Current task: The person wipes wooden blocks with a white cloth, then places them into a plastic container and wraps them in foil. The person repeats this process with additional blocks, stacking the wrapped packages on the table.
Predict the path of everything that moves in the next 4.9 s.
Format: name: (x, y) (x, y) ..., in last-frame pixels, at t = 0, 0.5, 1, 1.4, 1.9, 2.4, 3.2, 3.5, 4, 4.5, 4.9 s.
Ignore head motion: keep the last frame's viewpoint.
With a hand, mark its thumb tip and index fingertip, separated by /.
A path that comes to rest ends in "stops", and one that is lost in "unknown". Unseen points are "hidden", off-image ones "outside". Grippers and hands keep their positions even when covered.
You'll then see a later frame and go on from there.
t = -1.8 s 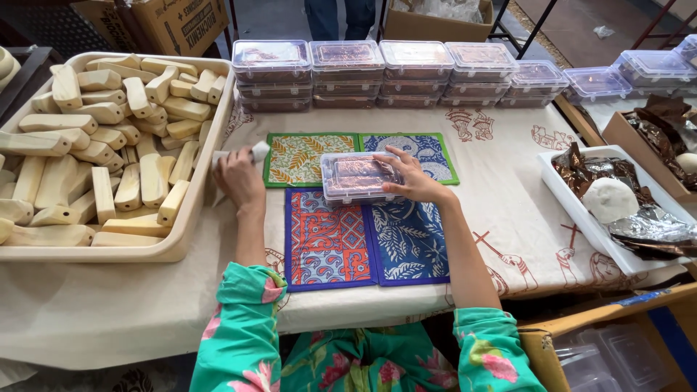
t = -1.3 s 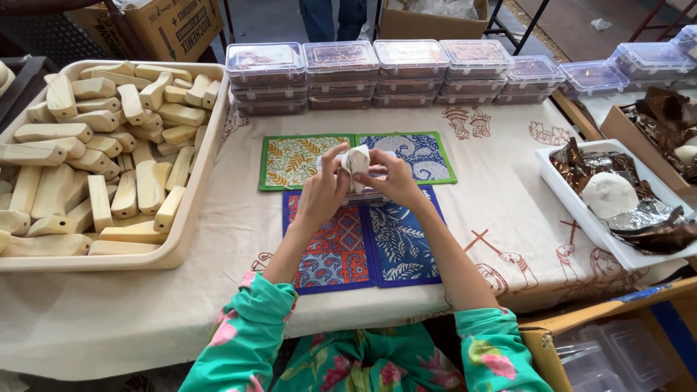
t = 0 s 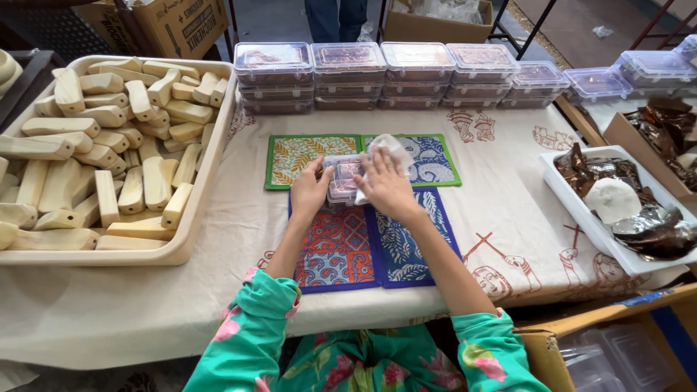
clear plastic container with foil inside: (348, 181) (368, 177) (362, 166) (374, 174) (349, 158) (375, 186) (335, 148) (370, 172) (355, 158) (373, 160) (361, 159)
white cloth: (390, 152) (360, 193) (369, 184) (401, 164) (387, 158) (396, 152) (367, 168) (403, 158) (386, 162) (403, 157) (382, 165)
left hand: (330, 167)/(320, 155) (334, 168)/(321, 161) (359, 172)/(342, 136) (357, 169)/(342, 137) (316, 152)/(315, 150) (362, 171)/(357, 166) (323, 155)/(313, 150) (325, 162)/(341, 154) (321, 156)/(329, 152) (319, 156)/(347, 154) (332, 160)/(341, 156)
right hand: (355, 174)/(364, 147) (346, 177)/(348, 147) (357, 156)/(369, 131) (391, 152)/(400, 143) (392, 138)/(387, 135) (407, 132)/(398, 134) (376, 147)/(368, 147) (411, 133)/(397, 149) (406, 135)/(391, 136) (414, 135)/(403, 141) (393, 143)/(395, 124)

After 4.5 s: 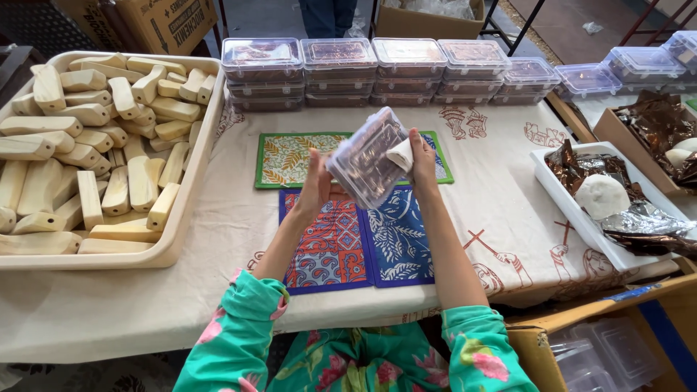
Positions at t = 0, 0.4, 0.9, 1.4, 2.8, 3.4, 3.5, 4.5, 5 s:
clear plastic container with foil inside: (370, 158) (358, 158) (354, 165) (367, 160) (348, 124) (358, 140) (358, 139) (343, 129) (368, 114)
white cloth: (401, 155) (379, 163) (372, 177) (397, 164) (372, 176) (381, 182) (380, 182) (384, 181) (415, 164)
left hand: (315, 155)/(344, 153) (328, 159)/(338, 154) (327, 161)/(336, 154) (310, 154)/(335, 162) (336, 161)/(310, 142) (334, 169)/(319, 149) (334, 169)/(318, 148) (340, 167)/(323, 149) (335, 129)/(323, 120)
right hand: (412, 132)/(401, 138) (390, 141)/(392, 121) (376, 150)/(373, 126) (397, 140)/(389, 139) (383, 151)/(368, 155) (378, 149)/(381, 145) (374, 151)/(378, 146) (377, 158)/(375, 153) (430, 129)/(402, 130)

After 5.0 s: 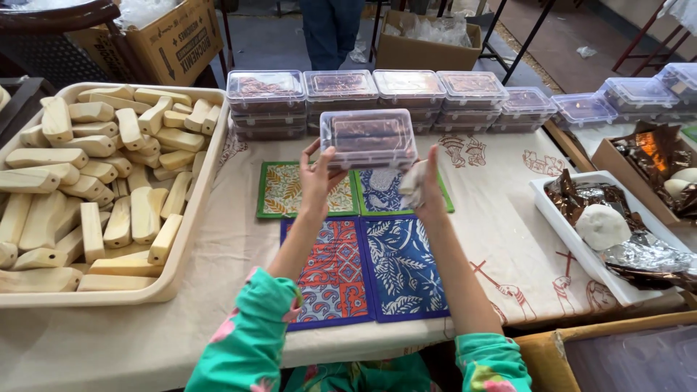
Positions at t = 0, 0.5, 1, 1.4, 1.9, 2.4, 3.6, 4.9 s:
clear plastic container with foil inside: (368, 138) (511, 93) (539, 90) (523, 86) (531, 72) stops
white cloth: (413, 184) (509, 137) (545, 123) (535, 121) (517, 103) (376, 113) (344, 181) (389, 171)
pale wooden block: (198, 114) (198, 114) (198, 114) (198, 114) (198, 114) (198, 114) (190, 89) (291, 149)
pale wooden block: (211, 119) (211, 119) (211, 119) (211, 119) (211, 119) (211, 119) (204, 89) (362, 165)
left hand: (335, 151)/(323, 142) (395, 210)/(393, 187) (392, 228)/(389, 205) (388, 222)/(385, 200) (395, 218)/(391, 197) (408, 199)/(400, 193) (207, 95)/(194, 94) (313, 170)/(301, 147)
right hand: (427, 151)/(400, 152) (534, 108)/(523, 118) (564, 101)/(564, 114) (542, 93)/(542, 105) (558, 90)/(541, 95) (378, 116)/(382, 102) (339, 189)/(340, 175) (407, 155)/(398, 149)

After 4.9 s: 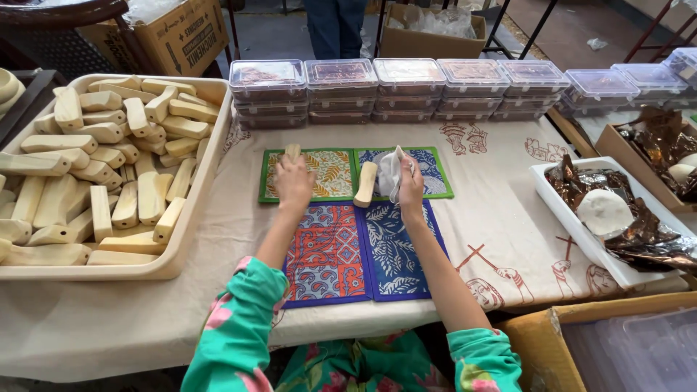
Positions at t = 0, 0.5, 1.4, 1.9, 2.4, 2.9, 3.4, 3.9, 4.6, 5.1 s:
white cloth: (390, 174) (379, 173) (397, 164) (392, 176) (363, 195) (410, 168) (351, 175) (388, 156) (362, 176) (394, 158)
pale wooden block: (293, 154) (366, 179) (366, 173) (379, 173) (348, 161) (340, 170) (366, 199) (367, 167) (346, 155) (380, 176)
left hand: (315, 174)/(302, 151) (367, 184)/(363, 169) (356, 175)/(352, 153) (367, 186)/(367, 176) (365, 190)/(343, 160) (342, 166)/(334, 158) (351, 179)/(350, 156) (345, 172)/(349, 163) (376, 195)/(342, 150) (363, 182)/(347, 150)
right hand: (407, 159)/(399, 152) (393, 159)/(374, 153) (400, 157)/(385, 162) (400, 158)/(398, 149) (365, 174)/(364, 167) (423, 154)/(428, 147) (364, 176)/(367, 158) (393, 163)/(388, 154) (377, 169)/(364, 164) (406, 157)/(398, 156)

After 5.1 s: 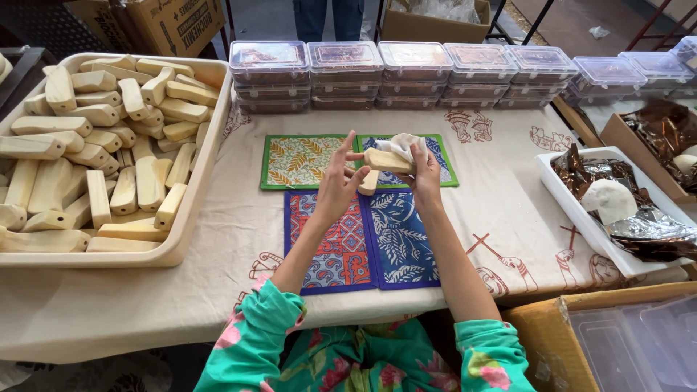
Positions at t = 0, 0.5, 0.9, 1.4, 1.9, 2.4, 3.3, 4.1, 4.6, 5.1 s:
white cloth: (403, 145) (415, 141) (367, 169) (363, 174) (381, 171) (395, 170) (381, 173) (406, 156) (387, 173) (381, 177)
pale wooden block: (389, 162) (404, 176) (358, 150) (342, 158) (354, 175) stops
pale wooden block: (368, 182) (368, 182) (373, 173) (378, 166) (381, 162) (371, 162) (378, 144) (400, 168) (391, 154) (369, 151)
left hand: (371, 168)/(356, 135) (394, 206)/(390, 162) (381, 192)/(349, 132) (361, 179)/(331, 132) (369, 191)/(344, 148) (367, 170)/(358, 143) (379, 185)/(342, 135) (391, 196)/(391, 168) (383, 189)/(371, 149) (379, 186)/(337, 129)
right hand: (415, 144)/(406, 143) (429, 146)/(405, 146) (372, 163)/(367, 149) (357, 179)/(365, 160) (387, 172)/(382, 151) (394, 151)/(394, 155) (389, 154)/(388, 139) (428, 147)/(409, 144) (395, 153)/(383, 158) (383, 157)/(379, 146)

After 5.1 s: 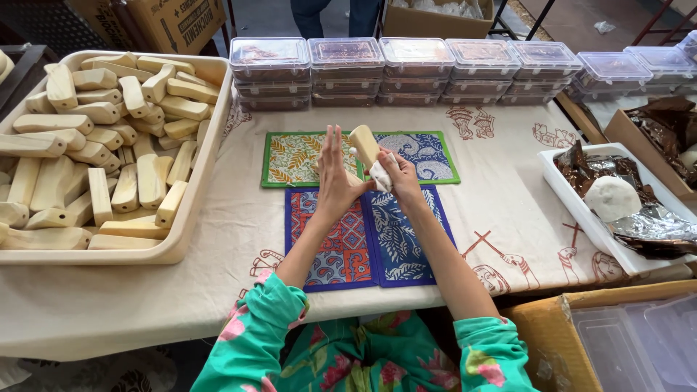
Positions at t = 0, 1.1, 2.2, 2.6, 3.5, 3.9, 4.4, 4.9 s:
white cloth: (380, 174) (378, 175) (381, 159) (362, 178) (373, 182) (388, 162) stops
pale wooden block: (350, 179) (350, 179) (350, 166) (348, 154) (356, 153) (359, 151) (377, 153) (361, 164)
pale wooden block: (366, 148) (368, 144) (371, 173) hidden hidden (371, 164) stops
left hand: (377, 183)/(334, 127) (377, 176)/(333, 129) (356, 176)/(345, 153) (344, 152)/(334, 141) (371, 180)/(338, 131) (362, 172)/(342, 136) (380, 191)/(361, 145) (370, 202)/(358, 147)
right hand: (382, 154)/(377, 144) (381, 158)/(375, 147) (376, 157)/(376, 147) (349, 176)/(356, 142) (363, 169)/(361, 150) (384, 155)/(380, 148) (388, 152)/(384, 146) (384, 155)/(383, 153)

